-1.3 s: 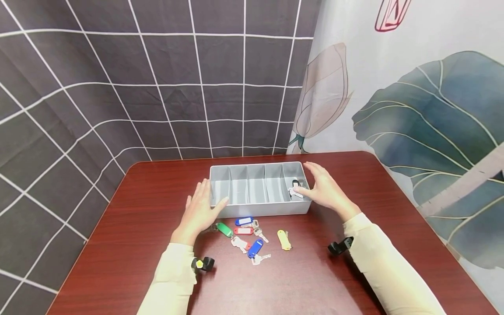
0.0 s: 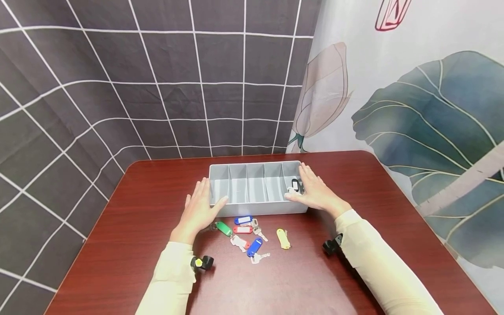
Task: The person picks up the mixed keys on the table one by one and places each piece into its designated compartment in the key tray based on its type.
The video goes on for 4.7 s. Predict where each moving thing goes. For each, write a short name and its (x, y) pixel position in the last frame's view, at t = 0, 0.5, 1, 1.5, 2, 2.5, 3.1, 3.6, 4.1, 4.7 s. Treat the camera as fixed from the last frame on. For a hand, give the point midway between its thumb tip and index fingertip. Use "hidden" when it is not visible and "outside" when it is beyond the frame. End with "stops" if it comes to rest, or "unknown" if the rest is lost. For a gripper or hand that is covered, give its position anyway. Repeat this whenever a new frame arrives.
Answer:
key with blue tag: (255, 250) (255, 250) (255, 250) (255, 250) (255, 250) (257, 246) (259, 244) (257, 239) stops

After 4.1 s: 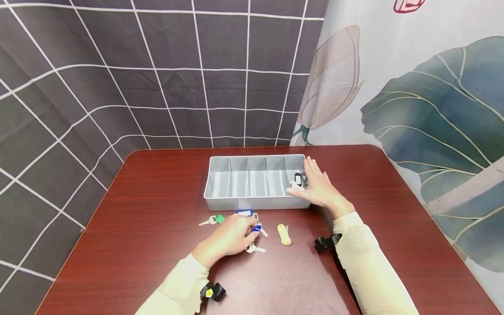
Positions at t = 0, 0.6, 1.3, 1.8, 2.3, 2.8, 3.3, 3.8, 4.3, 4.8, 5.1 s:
key with blue tag: (256, 233) (255, 232) (253, 234) (255, 231) (257, 226) (258, 219) (262, 206) (269, 182) (273, 168) (276, 164) (277, 163)
left hand: (259, 235) (258, 234) (257, 232) (259, 226) (260, 222) (261, 215) (264, 203) (270, 179) (272, 164) (277, 158) (279, 157)

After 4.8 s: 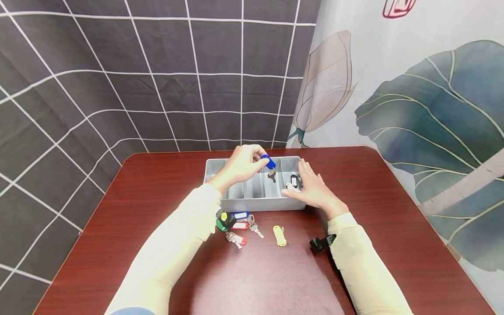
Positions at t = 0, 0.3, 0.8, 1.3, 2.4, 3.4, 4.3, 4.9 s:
key with blue tag: (270, 165) (272, 165) (273, 165) (272, 168) (271, 174) (274, 190) stops
left hand: (271, 160) (273, 159) (275, 158) (277, 163) (274, 168) (266, 162) (228, 209) (225, 212)

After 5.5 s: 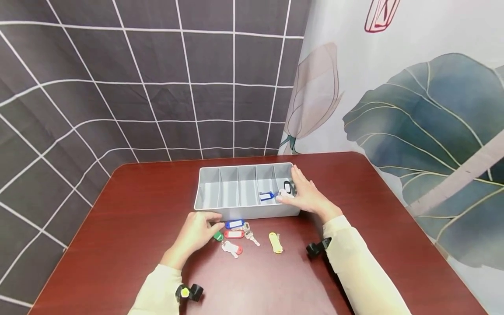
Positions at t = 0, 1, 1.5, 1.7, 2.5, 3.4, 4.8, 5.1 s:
key with blue tag: (236, 224) (236, 224) (237, 223) (237, 224) (238, 226) (242, 222) (246, 223) (247, 219)
left hand: (226, 222) (232, 225) (233, 225) (232, 226) (232, 231) (238, 222) (242, 221) (243, 218)

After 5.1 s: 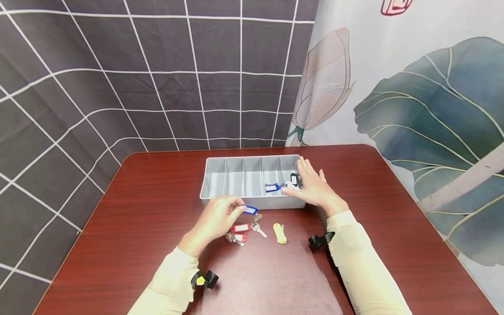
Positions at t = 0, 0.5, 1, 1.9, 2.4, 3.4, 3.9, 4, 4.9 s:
key with blue tag: (252, 211) (256, 201) (260, 193) (272, 170) (272, 169) (272, 174) (271, 177) (272, 177) (270, 181)
left hand: (248, 209) (252, 199) (256, 189) (270, 162) (273, 159) (274, 165) stops

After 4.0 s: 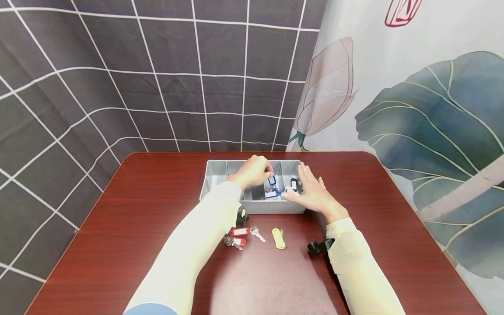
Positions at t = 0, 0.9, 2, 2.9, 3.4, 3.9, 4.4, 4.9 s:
left hand: (277, 174) (277, 172) (264, 177) (241, 208) (242, 217) (239, 218) (240, 224) (241, 226)

